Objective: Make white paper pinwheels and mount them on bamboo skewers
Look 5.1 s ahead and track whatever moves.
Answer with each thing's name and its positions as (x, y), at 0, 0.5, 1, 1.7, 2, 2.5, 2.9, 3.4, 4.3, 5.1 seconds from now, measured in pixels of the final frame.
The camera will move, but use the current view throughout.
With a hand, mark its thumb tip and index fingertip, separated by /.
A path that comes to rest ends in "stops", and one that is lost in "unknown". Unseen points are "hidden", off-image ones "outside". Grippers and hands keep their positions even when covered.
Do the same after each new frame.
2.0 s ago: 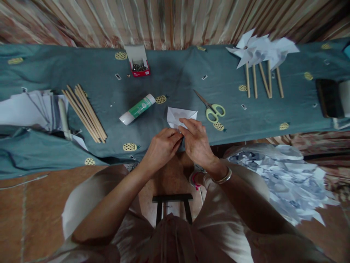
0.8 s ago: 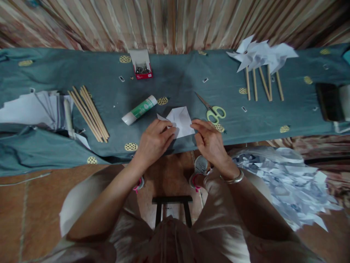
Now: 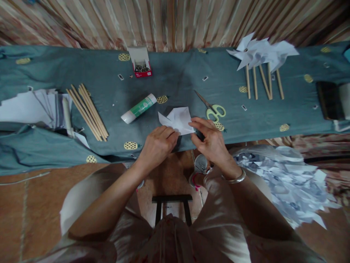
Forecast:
left hand: (177, 138)/(177, 137) (175, 141)/(176, 140) (176, 142)/(176, 141) (179, 146)/(183, 141) (179, 145)/(182, 142) (180, 144)/(181, 141) (180, 144)/(181, 141) (179, 144)/(181, 142) (180, 144)/(181, 142) (169, 134)/(172, 132)
right hand: (194, 134)/(187, 125) (189, 140)/(183, 136) (187, 136)/(184, 136) (186, 133)/(184, 135) (186, 134)/(184, 135) (186, 135)/(181, 132) (186, 136)/(177, 132) (185, 136)/(176, 132) (186, 133)/(176, 128) (195, 124)/(191, 117)

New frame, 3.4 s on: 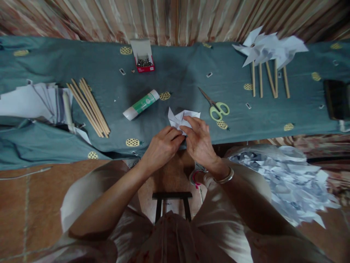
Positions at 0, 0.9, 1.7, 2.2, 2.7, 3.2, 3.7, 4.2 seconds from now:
left hand: (181, 141)/(183, 140) (182, 141)/(184, 139) (172, 131)/(175, 129) (184, 141)/(184, 138) (180, 139)/(181, 137) (183, 143)/(187, 137) (184, 145)/(188, 141) (186, 143)/(189, 140)
right hand: (187, 134)/(178, 130) (189, 130)/(178, 126) (198, 122)/(194, 114) (198, 126)/(195, 120) (203, 131)/(196, 125) (194, 132)/(194, 132) (192, 129)/(190, 129) (193, 132)/(190, 130)

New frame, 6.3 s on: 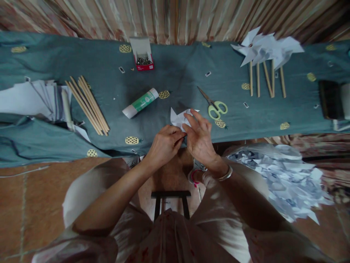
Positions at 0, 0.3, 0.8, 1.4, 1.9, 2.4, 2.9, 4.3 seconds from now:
white paper pinwheel: (183, 121) (182, 121) (181, 121) (182, 120) (185, 120) (186, 113) (192, 111) (175, 100)
left hand: (182, 138)/(186, 137) (182, 138)/(187, 136) (181, 139)/(186, 137) (180, 138)/(187, 136) (182, 138)/(188, 134) (180, 115)/(171, 104) (200, 114)/(189, 113) (180, 105)/(174, 103)
right hand: (187, 131)/(177, 128) (191, 132)/(180, 127) (188, 130)/(178, 125) (192, 133)/(181, 123) (195, 125)/(200, 105) (200, 116)/(206, 99) (202, 116)/(203, 97) (203, 102)/(195, 103)

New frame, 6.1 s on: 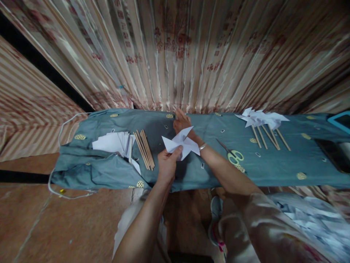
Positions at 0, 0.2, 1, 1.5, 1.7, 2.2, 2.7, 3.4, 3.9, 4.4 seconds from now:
white paper pinwheel: (181, 144) (184, 144) (203, 146) (202, 146) (204, 147) (210, 149) (212, 153) stops
small metal thumbtack: hidden hidden hidden (222, 152) (228, 152) (218, 157) (215, 157) stops
left hand: (185, 147)/(182, 146) (188, 147)/(184, 146) (207, 150)/(200, 148) (206, 149)/(201, 148) (208, 150)/(202, 149) (213, 153)/(209, 153) (216, 157)/(212, 157) stops
right hand: (175, 124)/(172, 127) (188, 134)/(186, 135) (210, 157)/(208, 159) (222, 154)/(220, 151) (229, 154)/(228, 152) (221, 159)/(218, 160) (216, 158)/(216, 158) stops

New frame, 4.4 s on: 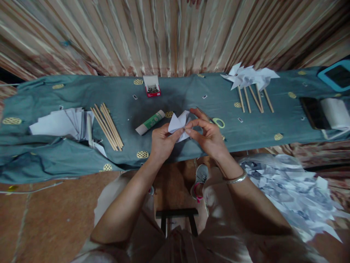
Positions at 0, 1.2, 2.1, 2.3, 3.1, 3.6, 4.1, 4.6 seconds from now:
small metal thumbtack: (184, 128) (182, 129) (181, 128) (182, 128) (182, 128) (181, 128) (180, 128) (178, 130)
right hand: (185, 130)/(186, 130) (181, 130)/(182, 130) (183, 129)/(182, 127) (183, 130)/(184, 128) (183, 128)/(186, 129) (182, 128)/(183, 128) (181, 128)/(182, 128) (177, 129)/(179, 129)

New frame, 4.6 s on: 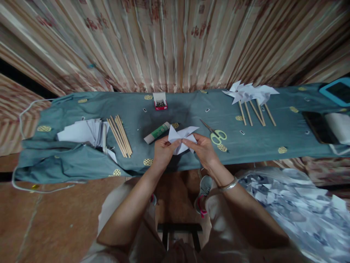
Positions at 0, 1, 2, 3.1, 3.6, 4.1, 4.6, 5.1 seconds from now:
white paper pinwheel: (182, 139) (181, 136) (180, 137) (195, 146) (187, 167) (181, 171) (184, 161) (186, 160)
small metal thumbtack: (182, 140) (182, 136) (181, 138) (197, 145) hidden hidden hidden hidden
bamboo skewer: hidden (123, 137) (125, 136) (160, 150) (180, 166) (182, 168) (183, 169) (182, 172)
left hand: (185, 140)/(180, 139) (127, 130)/(127, 126) (128, 135)/(125, 128) (162, 154)/(163, 153) (180, 173)/(181, 179) (181, 173)/(180, 171) stops
right hand: (182, 140)/(184, 140) (183, 137)/(184, 136) (181, 138)/(182, 137) (198, 146)/(196, 143) (191, 167)/(189, 167) (190, 174)/(181, 164) (190, 164)/(184, 159) (190, 164)/(184, 155)

